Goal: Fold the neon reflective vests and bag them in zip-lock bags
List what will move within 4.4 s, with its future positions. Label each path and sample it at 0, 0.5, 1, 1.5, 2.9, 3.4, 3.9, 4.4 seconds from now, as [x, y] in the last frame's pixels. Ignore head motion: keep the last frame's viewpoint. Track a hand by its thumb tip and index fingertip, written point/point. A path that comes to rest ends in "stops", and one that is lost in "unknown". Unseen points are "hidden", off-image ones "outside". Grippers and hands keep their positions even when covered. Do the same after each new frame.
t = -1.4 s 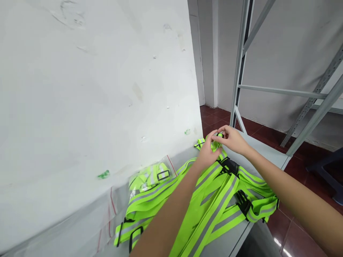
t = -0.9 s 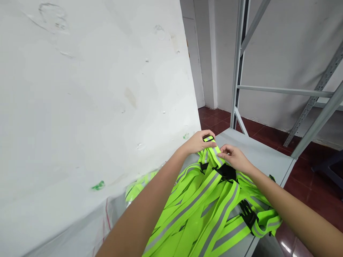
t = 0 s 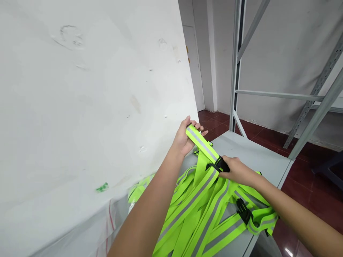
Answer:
neon reflective strap vest: [201, 191] [204, 200] [215, 206] [213, 205] [187, 206] [185, 208] [195, 211] [177, 232]
left hand: [191, 116]/[193, 127] [209, 128]/[207, 128] [240, 171]/[235, 166] [238, 174]/[234, 157] [223, 179]/[226, 170] [222, 183]/[226, 174] [207, 166]/[198, 150] [198, 192]/[201, 180]
right hand: [219, 174]/[222, 168] [237, 176]/[236, 160] [262, 177]/[260, 171] [254, 164]/[256, 159] [213, 147]/[211, 145] [213, 167]/[226, 164] [213, 169]/[221, 166] [200, 191]/[198, 172]

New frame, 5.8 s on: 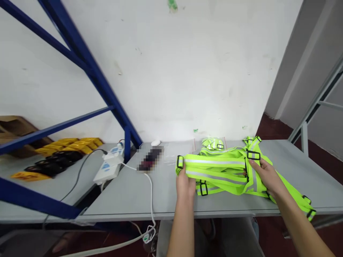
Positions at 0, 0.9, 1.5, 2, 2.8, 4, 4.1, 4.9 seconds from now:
neon reflective strap vest: [222, 171] [202, 181] [200, 181] [200, 177] [193, 180] [196, 160] [196, 161] [195, 173]
left hand: [185, 160]/[189, 155] [196, 179]/[197, 166] [219, 178]/[218, 176] [207, 174]/[209, 173] [199, 190]/[200, 177] [181, 168]/[195, 158] [178, 163]/[188, 154] [172, 168]/[179, 161]
right hand: [249, 160]/[246, 157] [220, 171]/[219, 168] [219, 173]/[228, 166] [211, 169]/[209, 168] [205, 169]/[210, 166] [192, 149]/[193, 147] [196, 150]/[196, 148] [201, 160]/[204, 153]

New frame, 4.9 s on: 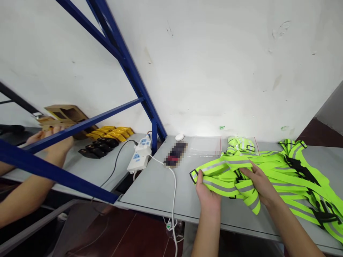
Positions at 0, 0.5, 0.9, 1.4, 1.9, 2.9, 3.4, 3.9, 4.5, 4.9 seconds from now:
neon reflective strap vest: [229, 178] [226, 177] [217, 178] [221, 166] [219, 165] [218, 183] [217, 175] [212, 170] [215, 171] [235, 156]
left hand: [202, 168]/[208, 161] [231, 184]/[229, 180] [204, 169]/[212, 159] [217, 166]/[209, 158] [227, 170]/[208, 153] [211, 160]/[213, 156] [211, 160]/[218, 159] [209, 164]/[210, 158] [214, 164]/[210, 160] [242, 163]/[234, 151]
right hand: [240, 166]/[238, 155] [227, 173]/[229, 154] [218, 170]/[215, 163] [220, 163]/[228, 146] [226, 156]/[220, 147] [216, 164]/[213, 156] [226, 164]/[220, 162] [224, 171]/[221, 170] [222, 162]/[220, 159] [238, 154]/[237, 151]

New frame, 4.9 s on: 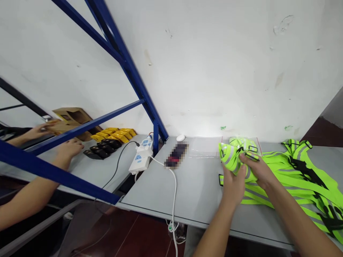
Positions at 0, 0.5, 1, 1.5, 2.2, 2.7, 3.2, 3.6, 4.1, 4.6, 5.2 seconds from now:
neon reflective strap vest: [236, 157] [246, 153] [241, 159] [229, 175] [243, 166] [245, 159] [242, 158] [239, 159] [238, 156] [237, 153] [240, 152]
clear zip-lock bag: [204, 147] [202, 145] [223, 147] [234, 145] [233, 143] [231, 139] [226, 139] [232, 137] [229, 139] [231, 138] [231, 137]
left hand: [243, 165]/[235, 153] [219, 144]/[218, 147] [227, 162]/[227, 161] [226, 157]/[224, 165] [227, 157]/[231, 157] [235, 159]/[238, 159] [229, 153]/[228, 151] [238, 160]/[242, 154] [224, 148]/[224, 147] [239, 156]/[238, 149] [243, 157]/[241, 150]
right hand: [239, 155]/[238, 152] [253, 151]/[256, 153] [248, 161]/[249, 157] [234, 171]/[235, 167] [245, 163]/[249, 162] [248, 152]/[250, 155] [242, 157]/[246, 157] [243, 157]/[245, 151] [244, 154]/[244, 150] [245, 154]/[246, 149] [249, 154]/[250, 153]

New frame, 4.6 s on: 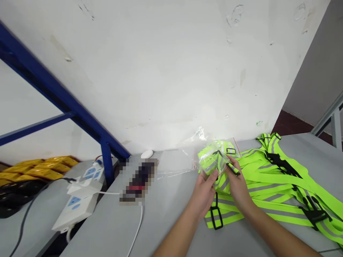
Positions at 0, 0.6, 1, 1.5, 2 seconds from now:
neon reflective strap vest: [215, 164] [219, 162] [216, 164] [212, 170] [209, 168]
clear zip-lock bag: [204, 148] [203, 148] [202, 151] [198, 159] [193, 157]
right hand: [224, 163]/[225, 155] [228, 162]/[230, 159] [224, 164]/[227, 159] [222, 164]/[225, 159] [221, 168]/[223, 166]

